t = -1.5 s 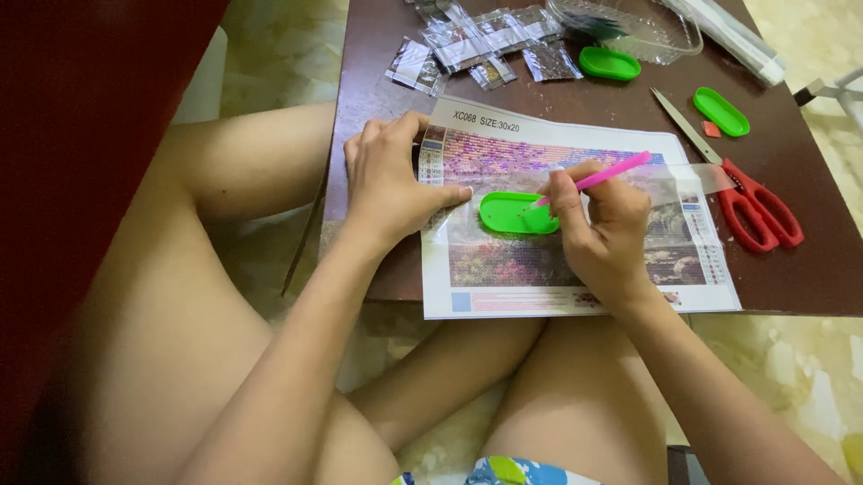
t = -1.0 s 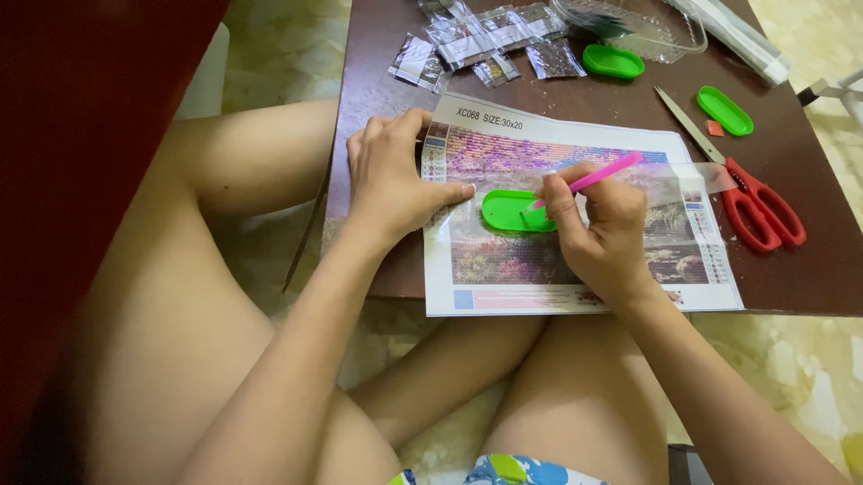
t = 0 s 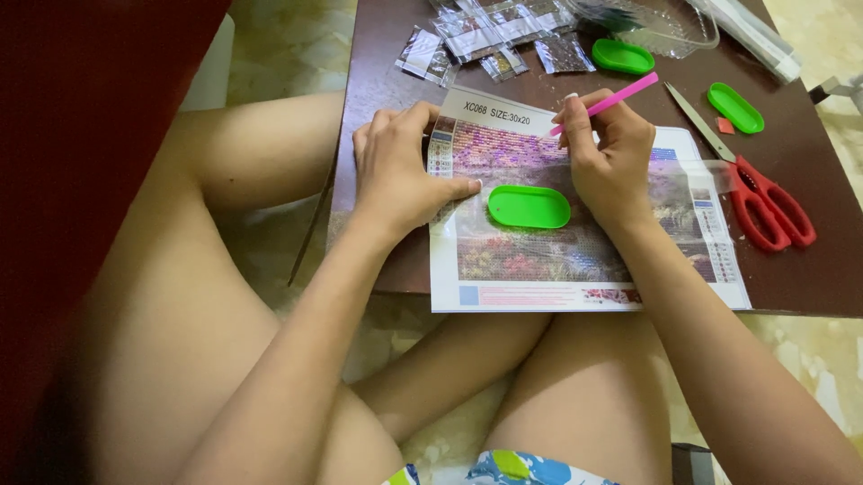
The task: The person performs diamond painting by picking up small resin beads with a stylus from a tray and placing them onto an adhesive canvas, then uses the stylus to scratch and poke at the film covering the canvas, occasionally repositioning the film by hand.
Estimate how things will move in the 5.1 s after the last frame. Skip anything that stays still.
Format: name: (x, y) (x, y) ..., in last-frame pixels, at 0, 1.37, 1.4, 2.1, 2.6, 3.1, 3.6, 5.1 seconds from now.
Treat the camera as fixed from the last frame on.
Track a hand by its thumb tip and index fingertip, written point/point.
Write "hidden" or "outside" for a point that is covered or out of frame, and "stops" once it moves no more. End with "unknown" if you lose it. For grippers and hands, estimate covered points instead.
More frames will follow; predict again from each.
pink stylus pen: (604, 104) (584, 168) (584, 168) (573, 166) (569, 167) (565, 170) (567, 166) (577, 162)
right hand: (572, 97)/(555, 122) (557, 142)/(544, 140) (559, 142)/(545, 138) (548, 147)/(530, 132) (546, 158)/(525, 138) (545, 157)/(519, 135) (547, 155)/(519, 135) (538, 149)/(527, 173)

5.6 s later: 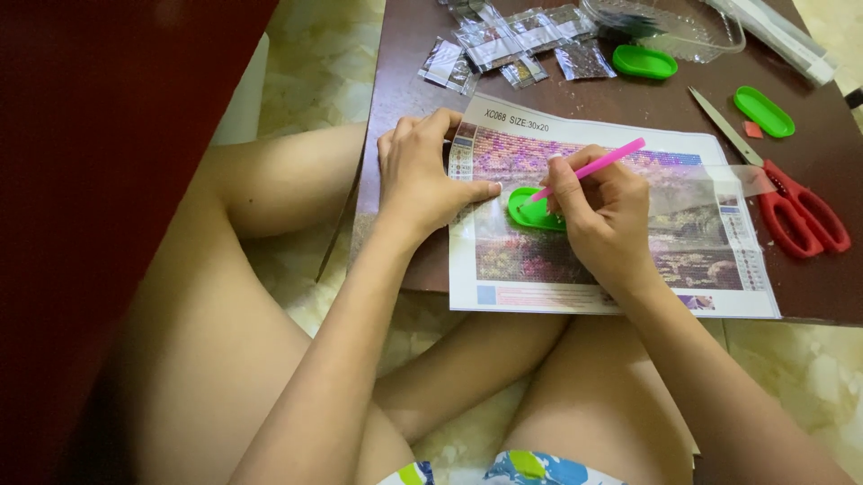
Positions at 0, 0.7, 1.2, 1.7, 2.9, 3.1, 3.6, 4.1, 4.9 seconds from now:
pink stylus pen: (589, 168) (590, 170) (588, 170) (585, 172) (615, 114) (616, 114) (607, 120) stops
right hand: (552, 156)/(541, 183) (557, 155)/(547, 187) (556, 159)/(544, 188) (550, 163)/(541, 191) (581, 105)/(574, 126) (581, 105)/(574, 126) (575, 109)/(571, 128) stops

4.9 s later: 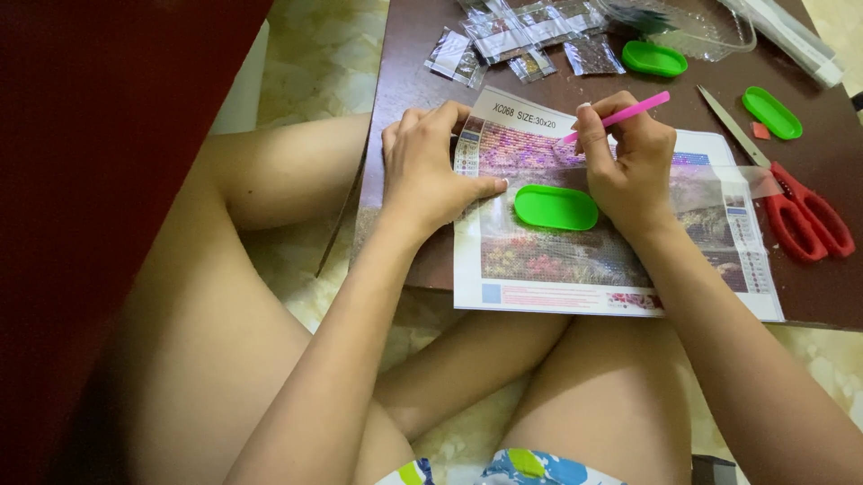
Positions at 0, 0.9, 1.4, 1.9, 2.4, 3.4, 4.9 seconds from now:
pink stylus pen: (615, 117) (619, 117) (639, 109) (595, 166) (590, 170) (585, 173) (564, 168)
left hand: (498, 188)/(475, 124) (498, 188)/(474, 126) (497, 187)/(472, 118) (496, 187)/(475, 126) (495, 186)/(474, 124) (498, 193)/(468, 100) (514, 166)/(504, 146)
right hand: (585, 106)/(580, 127) (586, 105)/(580, 126) (603, 99)/(599, 101) (572, 142)/(565, 150) (566, 148)/(559, 154) (563, 156)/(552, 163) (546, 160)/(532, 152)

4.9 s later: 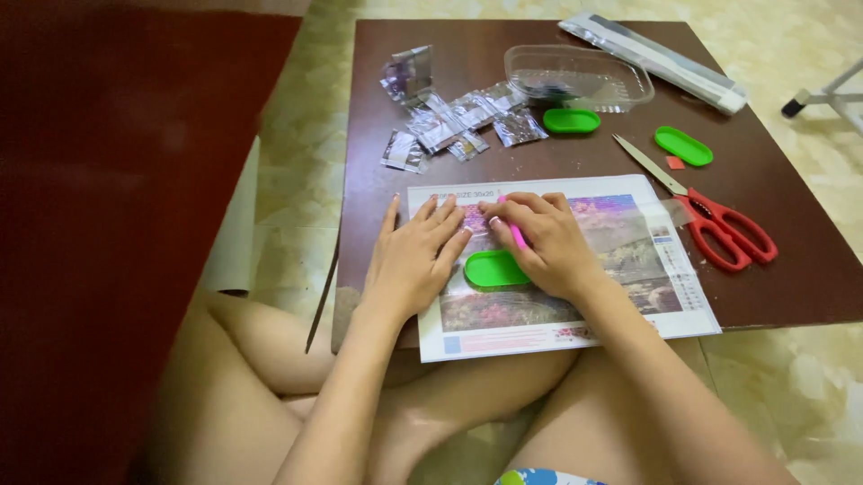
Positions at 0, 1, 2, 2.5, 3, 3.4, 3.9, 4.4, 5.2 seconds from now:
left hand: (468, 233)/(461, 211) (475, 235)/(468, 212) (474, 235)/(463, 212) (479, 243)/(471, 206) (478, 243)/(473, 208) (476, 238)/(462, 207) (476, 236)/(460, 206) (469, 231)/(450, 202) (458, 223)/(443, 202)
right hand: (495, 223)/(484, 215) (491, 230)/(477, 217) (483, 238)/(475, 215) (482, 242)/(476, 219) (482, 242)/(475, 219) (482, 238)/(478, 218) (488, 229)/(482, 217) stops

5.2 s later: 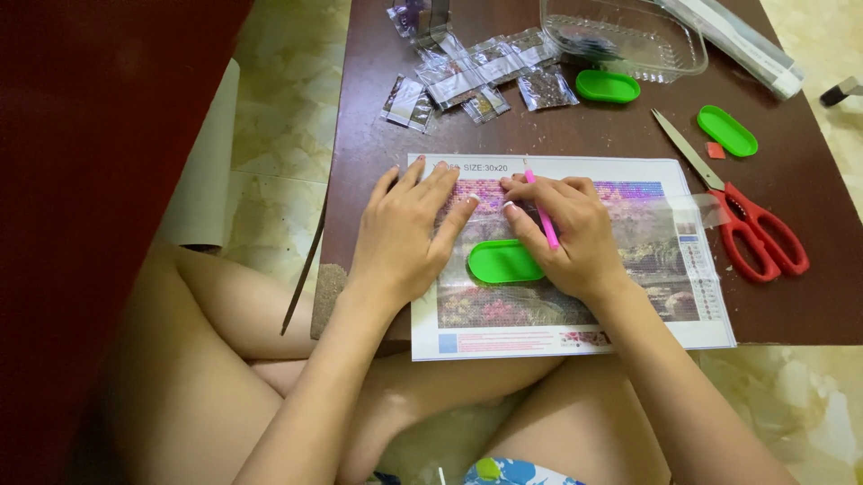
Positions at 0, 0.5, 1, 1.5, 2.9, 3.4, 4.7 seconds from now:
pink stylus pen: (542, 210) (542, 210) (540, 211) (537, 208) (523, 212) (525, 212) (586, 268)
left hand: (474, 204)/(457, 175) (471, 202)/(455, 177) (490, 228)/(476, 158) (493, 234)/(482, 155) (490, 235)/(472, 153) (489, 231)/(472, 155) (437, 211)/(458, 189)
right hand: (505, 209)/(503, 200) (505, 207)/(504, 200) (503, 211)/(501, 200) (501, 214)/(500, 192) (485, 230)/(484, 201) (495, 231)/(490, 194) (518, 293)/(539, 253)

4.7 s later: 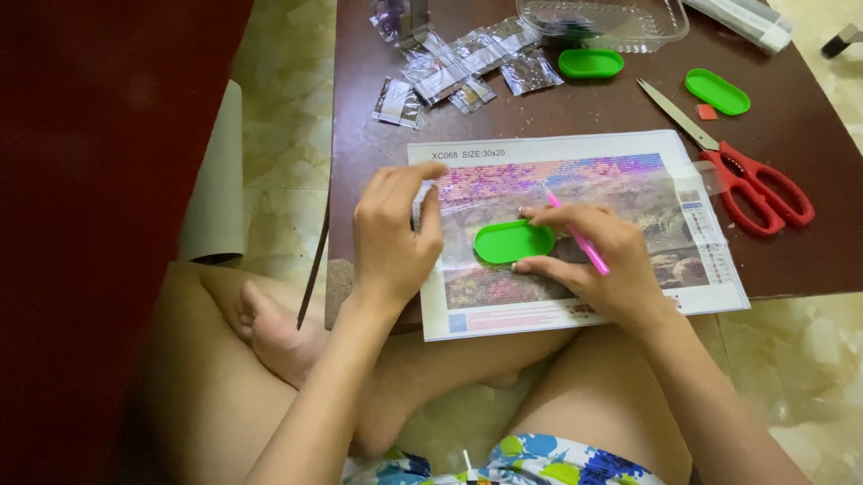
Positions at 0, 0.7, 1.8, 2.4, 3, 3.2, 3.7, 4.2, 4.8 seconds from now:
pink stylus pen: (577, 234) (659, 208) (607, 147) (557, 217) (566, 211) stops
green oval bead tray: (514, 241) (579, 177) (564, 128) (552, 112) stops
left hand: (430, 194)/(447, 170) (539, 243)/(532, 185) (535, 223)/(526, 180) (522, 226)/(518, 177) (516, 227)/(470, 163) (512, 228)/(459, 162) (511, 229)/(442, 161) (515, 227)/(428, 163) (521, 228)/(410, 165)
right hand: (515, 265)/(531, 224) (570, 208)/(617, 181) (562, 151)/(590, 131) (528, 197)/(530, 212) (547, 189)/(541, 183) (547, 192)/(542, 182) (545, 194)/(540, 181) (547, 196)/(542, 180) (549, 195)/(547, 184)

